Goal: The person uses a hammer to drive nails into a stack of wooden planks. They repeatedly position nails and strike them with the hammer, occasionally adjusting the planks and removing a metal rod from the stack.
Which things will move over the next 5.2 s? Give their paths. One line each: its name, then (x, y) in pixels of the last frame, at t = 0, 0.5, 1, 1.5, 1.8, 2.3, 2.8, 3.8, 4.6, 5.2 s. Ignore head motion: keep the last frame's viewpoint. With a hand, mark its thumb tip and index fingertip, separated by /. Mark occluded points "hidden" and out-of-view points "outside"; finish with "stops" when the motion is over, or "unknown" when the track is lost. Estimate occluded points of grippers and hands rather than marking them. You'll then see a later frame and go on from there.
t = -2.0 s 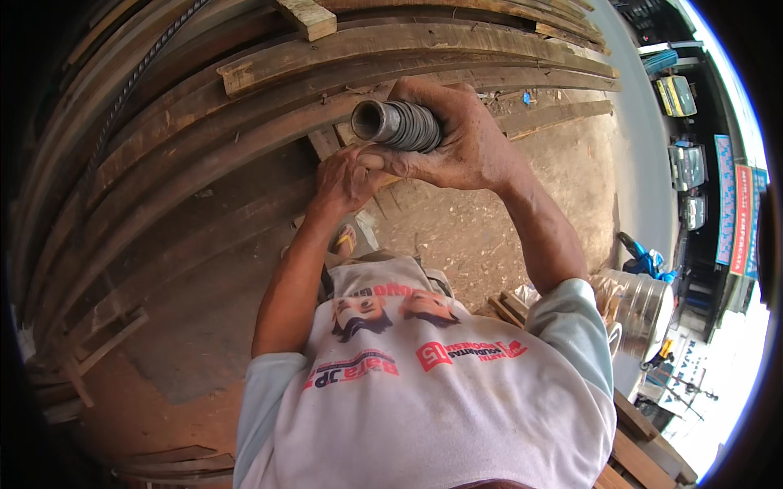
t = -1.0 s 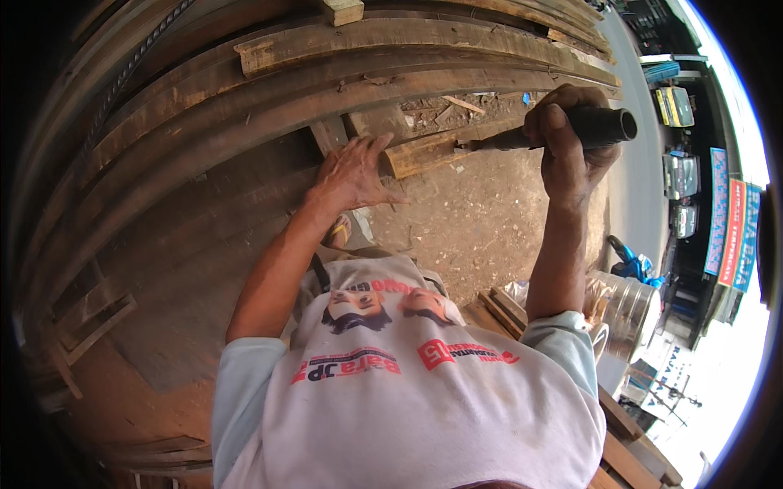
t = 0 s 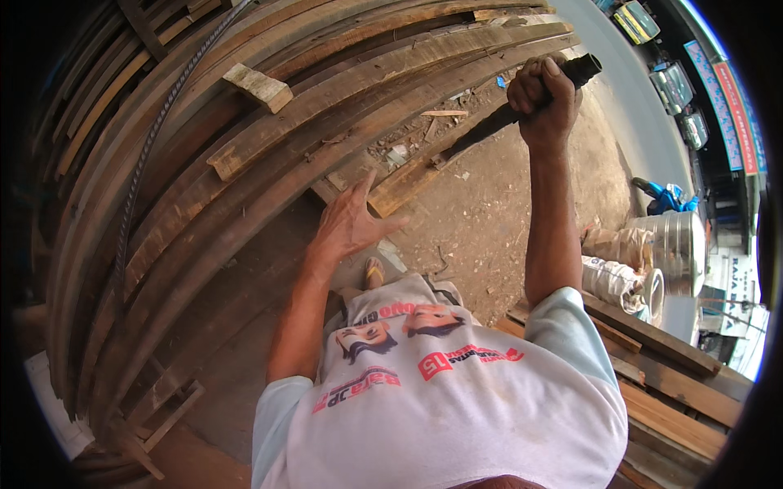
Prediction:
claw hammer with black wrapped handle: (502, 119) (481, 110) (482, 112) (535, 151) (558, 209) (540, 297) (536, 317) (451, 165) (514, 211) (465, 222)
long weathered wooden plank: (462, 134) (448, 141) (437, 144) (469, 129) (483, 118) (464, 131) (459, 138) (471, 132) (479, 140) (470, 157)
left hand: (401, 220)/(369, 172) (387, 214)/(374, 179) (386, 216)/(370, 182) (392, 215)/(375, 179) (394, 214)/(384, 179) (397, 211)/(381, 175) (399, 207)/(374, 168) (395, 194)/(375, 159) (396, 223)/(392, 179) (405, 242)/(403, 193)
right hand: (543, 58)/(535, 75) (494, 44)/(495, 66) (514, 53)/(499, 60) (608, 146)/(596, 143) (607, 191)/(595, 192) (563, 265)/(558, 278) (562, 290)/(557, 297) (349, 175)/(376, 151) (491, 184)/(494, 190) (461, 172)/(461, 188)

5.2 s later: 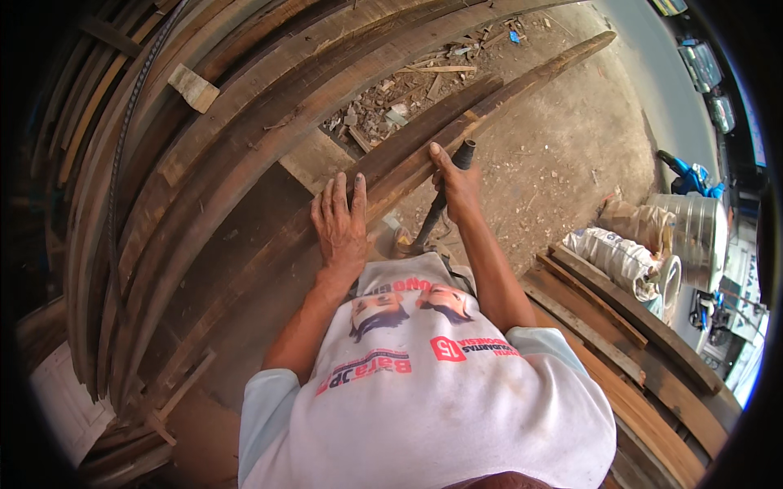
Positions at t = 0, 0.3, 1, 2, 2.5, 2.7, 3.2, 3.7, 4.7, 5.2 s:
claw hammer with black wrapped handle: (439, 204) (439, 205) (438, 207) (452, 208) (466, 217) (461, 217) (461, 219) (475, 224) (385, 126) (432, 198)
long weathered wooden plank: (447, 128) (439, 144) (444, 152) (431, 136) (441, 141) (447, 147) (436, 136) (426, 126) (439, 49) (465, 47)
left hand: (372, 225)/(360, 175) (310, 260)/(305, 222) (312, 270)/(301, 222) (301, 242)/(303, 215) (304, 253)/(295, 214) (310, 267)/(298, 221) (309, 247)/(289, 214) (302, 233)/(283, 209) (369, 175)/(350, 119) (400, 168)/(438, 153)
right hand: (434, 147)/(439, 164) (441, 154)/(444, 171) (452, 166)/(453, 164) (463, 166)/(463, 162) (470, 181)/(470, 180) (462, 181)/(462, 181) (463, 182)/(464, 180) (486, 185)/(486, 183) (425, 286)/(387, 167) (465, 281)/(458, 201)

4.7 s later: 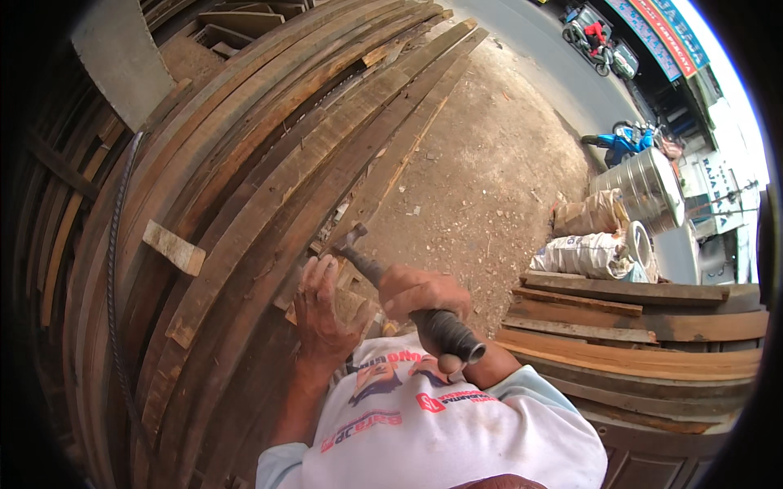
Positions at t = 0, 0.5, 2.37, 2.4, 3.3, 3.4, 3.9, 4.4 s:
claw hammer with black wrapped handle: (385, 281) (423, 306) (425, 251) (427, 240) (417, 265) (416, 270) (453, 256) (412, 261)
long weathered wooden plank: (385, 174) (403, 161) (389, 190) (385, 193) (384, 182) (372, 197) (376, 195) (395, 181)
left hand: (363, 301)/(336, 263) (383, 284)/(411, 264) (344, 284)/(309, 262) (344, 284)/(308, 261) (350, 205)/(338, 205) (327, 202)/(318, 205) (350, 210)/(333, 214) (352, 271)/(318, 242)
right hand: (454, 379)/(395, 309) (471, 356)/(440, 296) (423, 265)/(430, 276) (427, 262)/(431, 274) (412, 269)/(417, 287) (409, 275)/(415, 292) (449, 265)/(439, 279) (406, 274)/(416, 284)

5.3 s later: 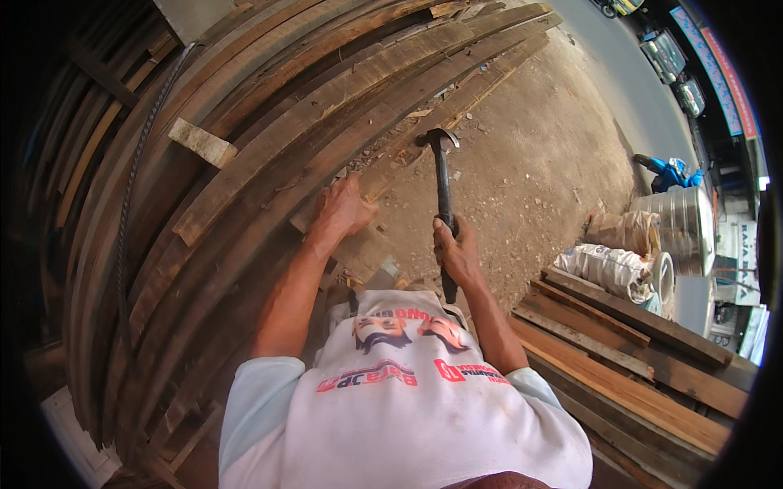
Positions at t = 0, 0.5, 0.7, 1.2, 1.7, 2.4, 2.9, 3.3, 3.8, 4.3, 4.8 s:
claw hammer with black wrapped handle: (444, 208) (472, 191) (459, 198) (503, 157) (566, 164) (568, 108) (519, 73) (520, 61) (505, 69) (503, 80) (520, 73)
long weathered wooden plank: (434, 125) (446, 118) (452, 112) (445, 100) (452, 97) (458, 101) (493, 73) (474, 83) (456, 117) (454, 122) (452, 111)
left hand: (373, 206)/(355, 183) (377, 208)/(358, 182) (374, 209)/(354, 182) (356, 212)/(334, 184) (369, 207)/(342, 181) (367, 202)/(351, 158) (423, 135)/(396, 121) (415, 135)/(396, 119) (430, 138)/(414, 128) (441, 136)/(426, 125) (428, 137)/(420, 124)
right hand: (437, 224)/(436, 227) (474, 222)/(465, 190) (446, 218)/(451, 190) (492, 166)/(496, 163) (558, 143)/(552, 157) (581, 94)/(554, 96) (530, 49)/(508, 59) (539, 26)/(517, 30) (551, 23)/(528, 27) (561, 29)/(540, 34) (563, 34)/(539, 39)

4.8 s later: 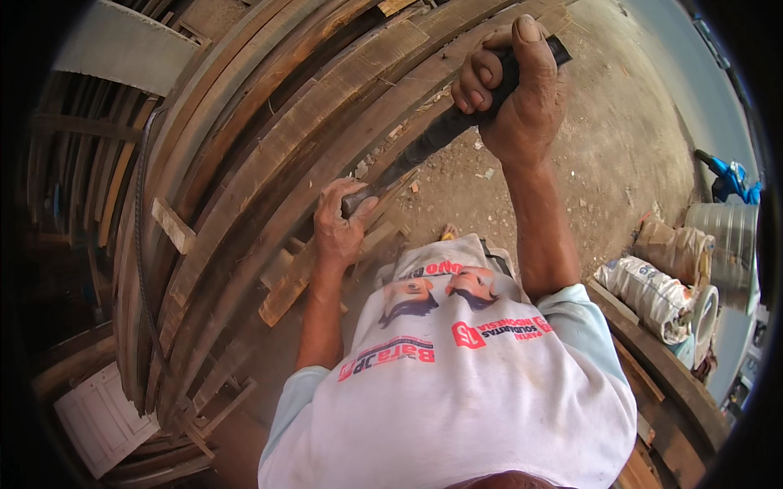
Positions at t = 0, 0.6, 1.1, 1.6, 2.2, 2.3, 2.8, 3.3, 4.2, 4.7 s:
claw hammer with black wrapped handle: (440, 132) (436, 123) (466, 125) (424, 133) (442, 133) (408, 151) (429, 137) (393, 143) (419, 146) (421, 147)
long weathered wooden plank: (404, 159) (399, 158) (404, 153) (400, 160) (404, 168) (405, 176) (407, 155) (424, 145) (390, 178) (386, 170)
right hand: (533, 26)/(487, 44) (531, 14)/(494, 34) (568, 37)/(533, 51) (505, 12)/(480, 39) (525, 18)/(506, 43) (444, 0)/(450, 38) (502, 16)/(488, 45) (414, 13)/(429, 50) (496, 19)/(489, 41) (499, 8)/(490, 40)

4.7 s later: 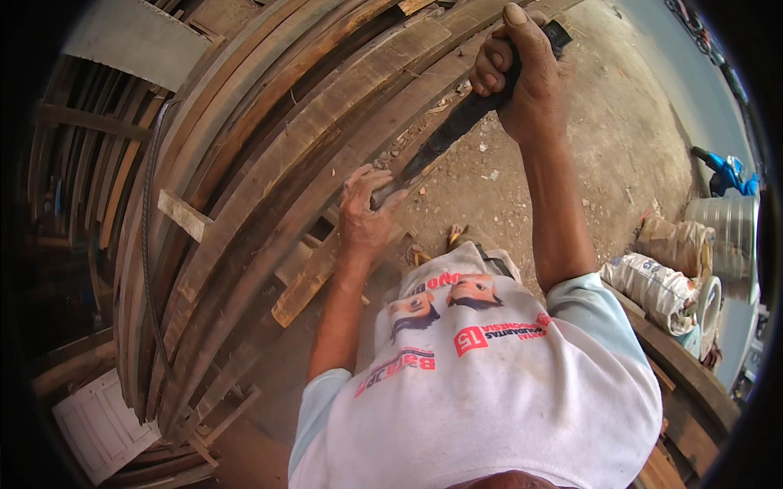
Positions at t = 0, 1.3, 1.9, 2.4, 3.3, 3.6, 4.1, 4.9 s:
claw hammer with black wrapped handle: (455, 126) (381, 192) (330, 272) (368, 167) (341, 165) (453, 112) (432, 131) (523, 68)
long weathered wooden plank: (410, 156) (407, 168) (327, 253) (382, 194) (384, 189) (402, 166) (402, 165) (412, 158)
left hand: (401, 190)/(386, 177) (401, 216)/(350, 194) (400, 214)/(355, 193) (394, 220)/(356, 204) (399, 208)/(357, 186) stops
right hand: (524, 3)/(516, 31) (273, 189)/(311, 180) (364, 327)/(316, 288) (331, 239)/(347, 210) (292, 209)/(328, 196) (480, 5)/(466, 32) (407, 17)/(423, 46) outside/(598, 2)

